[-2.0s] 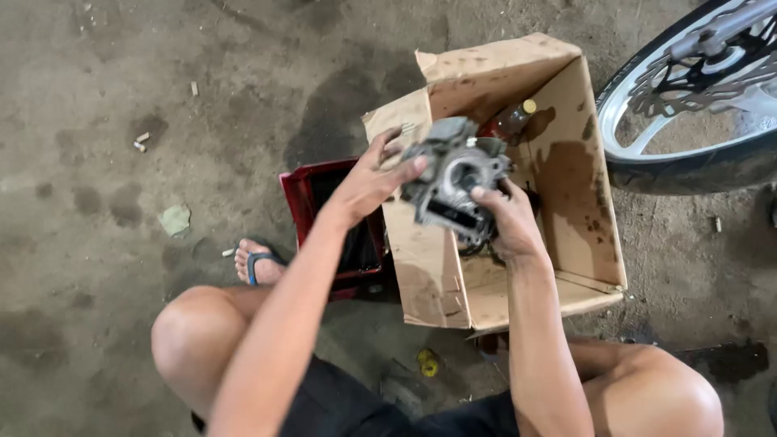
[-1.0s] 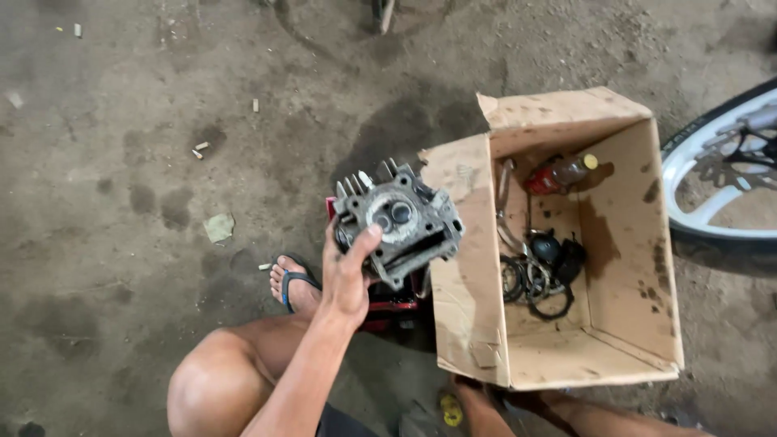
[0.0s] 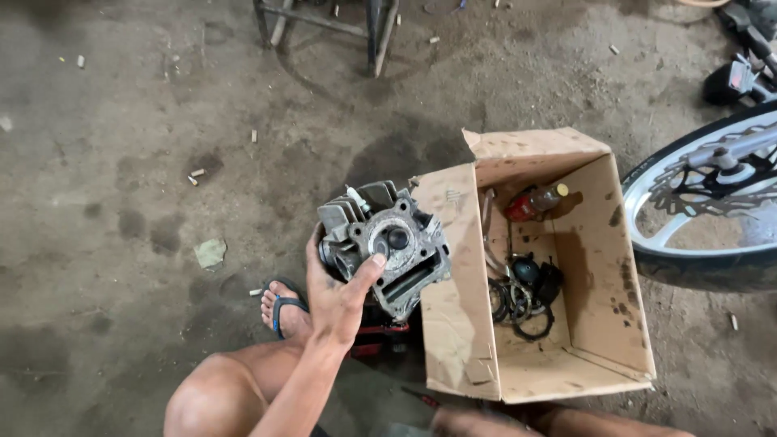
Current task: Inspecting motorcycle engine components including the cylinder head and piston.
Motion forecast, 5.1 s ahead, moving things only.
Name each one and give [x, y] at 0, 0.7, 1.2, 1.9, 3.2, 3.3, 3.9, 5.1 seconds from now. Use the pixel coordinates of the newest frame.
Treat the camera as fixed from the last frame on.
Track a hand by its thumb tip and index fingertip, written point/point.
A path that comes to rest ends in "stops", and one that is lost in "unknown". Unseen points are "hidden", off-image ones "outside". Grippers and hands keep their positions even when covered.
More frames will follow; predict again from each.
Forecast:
grey metal cylinder head: [386, 246] [425, 273] [432, 280] [434, 277] stops
black-handled screwdriver: hidden [494, 273] [490, 272] [484, 268] [483, 269] [476, 288] [503, 261] [510, 304]
left hand: [375, 265]/[335, 219] [418, 288]/[379, 244] [433, 296]/[393, 251] [442, 297]/[396, 251] [435, 292]/[393, 248] [435, 292]/[393, 249] [432, 288]/[394, 248] [418, 272]/[395, 252]
right hand: [473, 424]/[446, 417] [499, 292]/[483, 257] [478, 282]/[468, 256] [473, 281]/[457, 259] [473, 279]/[458, 253] [465, 287]/[453, 262] [488, 275]/[476, 249] [492, 294]/[499, 290]

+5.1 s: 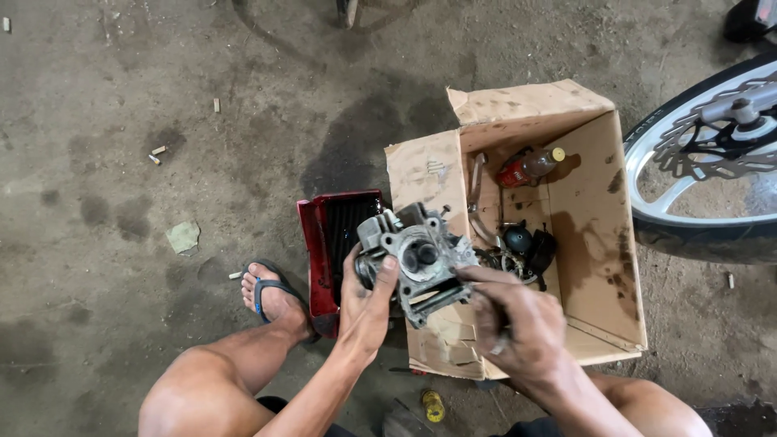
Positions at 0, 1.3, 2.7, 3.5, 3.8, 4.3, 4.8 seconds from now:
grey metal cylinder head: [413, 261] [405, 259] [413, 257] [407, 254] [405, 257] [409, 260] [392, 249]
black-handled screwdriver: [492, 303] [502, 237] [436, 314] [471, 279] [518, 245] [484, 254] [483, 249]
left hand: [393, 266]/[371, 240] [380, 269]/[355, 235] [410, 272]/[361, 240] [405, 260]/[356, 236] [389, 261]/[352, 234] [382, 271]/[356, 232] [370, 252]/[336, 224]
right hand: [473, 293]/[481, 287] [493, 240]/[498, 226] [416, 311]/[425, 285] [455, 275]/[456, 274] [497, 261]/[510, 263] [471, 263]/[481, 236] [458, 268]/[480, 244]

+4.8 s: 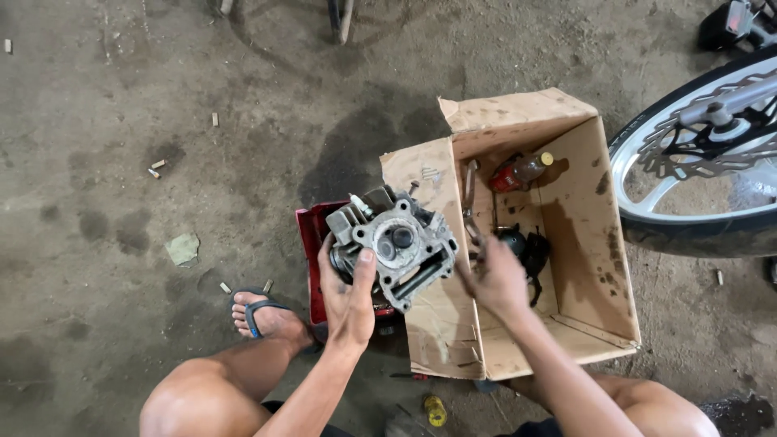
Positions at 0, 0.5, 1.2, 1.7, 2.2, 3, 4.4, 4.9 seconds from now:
grey metal cylinder head: [391, 249] [385, 241] [357, 252] [370, 248] [373, 237] [368, 250] [354, 247] [354, 247]
black-handled screwdriver: [478, 249] [490, 252] [483, 225] [463, 228] [479, 237] [466, 278] [448, 237] [449, 237]
open stained cardboard box: [521, 238] [534, 229] [514, 209] stops
left hand: [370, 251]/[337, 227] [361, 246]/[327, 223] [331, 259]/[300, 231] [340, 261]/[318, 230] [343, 255]/[316, 213] [332, 266]/[316, 228] [327, 268]/[303, 235] [327, 267]/[302, 232]
right hand: [455, 268]/[475, 244] [467, 278]/[476, 261] [461, 257]/[480, 234] [453, 240]/[446, 214] [467, 225]/[467, 196] [460, 262]/[442, 219] [433, 244]/[415, 218] [432, 247]/[410, 219]

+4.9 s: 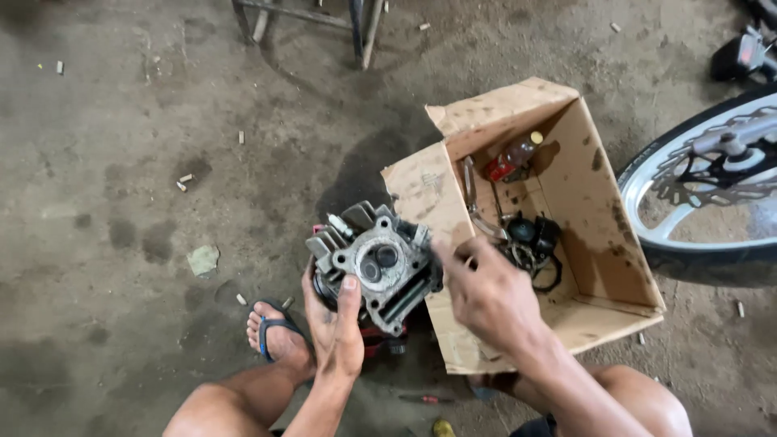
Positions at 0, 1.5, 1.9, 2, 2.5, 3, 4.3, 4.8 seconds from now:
black-handled screwdriver: [466, 261] [462, 271] [466, 259] [461, 272] [458, 274] [456, 279] [470, 267] [465, 267]

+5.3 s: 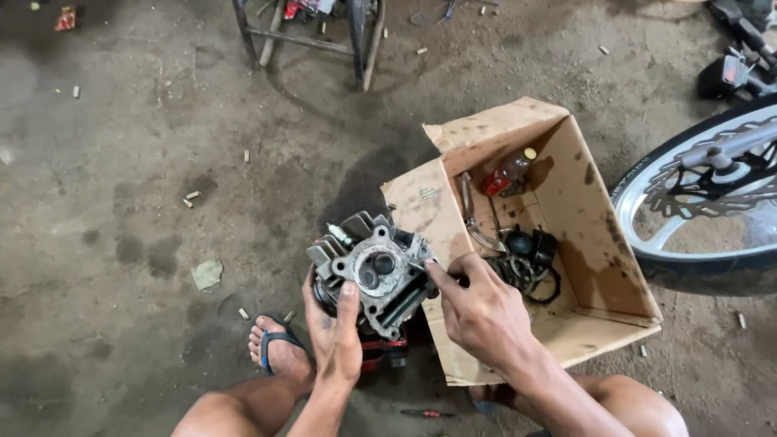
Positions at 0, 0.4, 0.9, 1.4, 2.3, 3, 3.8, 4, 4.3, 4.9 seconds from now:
black-handled screwdriver: [458, 279] [436, 294] [448, 301] [447, 303] [450, 295] [445, 311] stops
right hand: [443, 287]/[421, 260] [439, 294]/[428, 269] [435, 304]/[420, 282] [437, 308]/[423, 282] [439, 306]/[425, 281] [430, 312]/[421, 287] stops

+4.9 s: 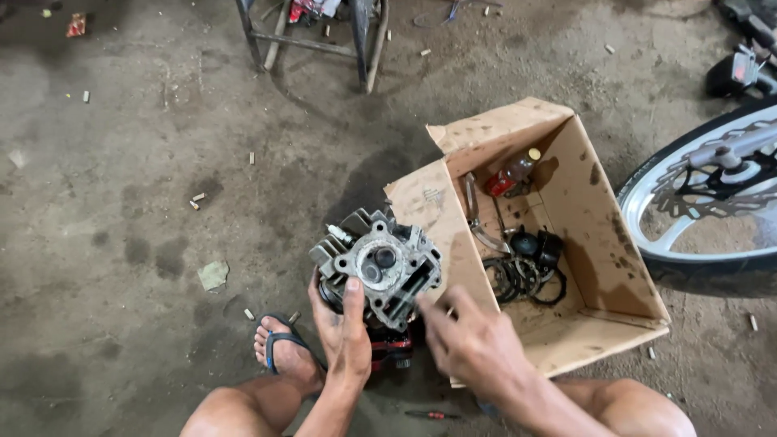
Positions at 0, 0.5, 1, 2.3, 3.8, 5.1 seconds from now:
grey metal cylinder head: [376, 268] [376, 270] [374, 272] [382, 281] [396, 288] [395, 293]
black-handled screwdriver: [446, 312] [441, 314] [441, 301] [465, 296] [443, 313] [453, 285]
left hand: [352, 288]/[328, 262] [353, 289]/[328, 262] [352, 291]/[324, 264] [365, 296]/[333, 264] [393, 305]/[350, 267] [383, 307]/[346, 271]
right hand: [433, 314]/[422, 290] [430, 315]/[417, 290] [438, 304]/[427, 279] [447, 297]/[450, 296] [431, 315]/[432, 309] [444, 290]/[448, 282]

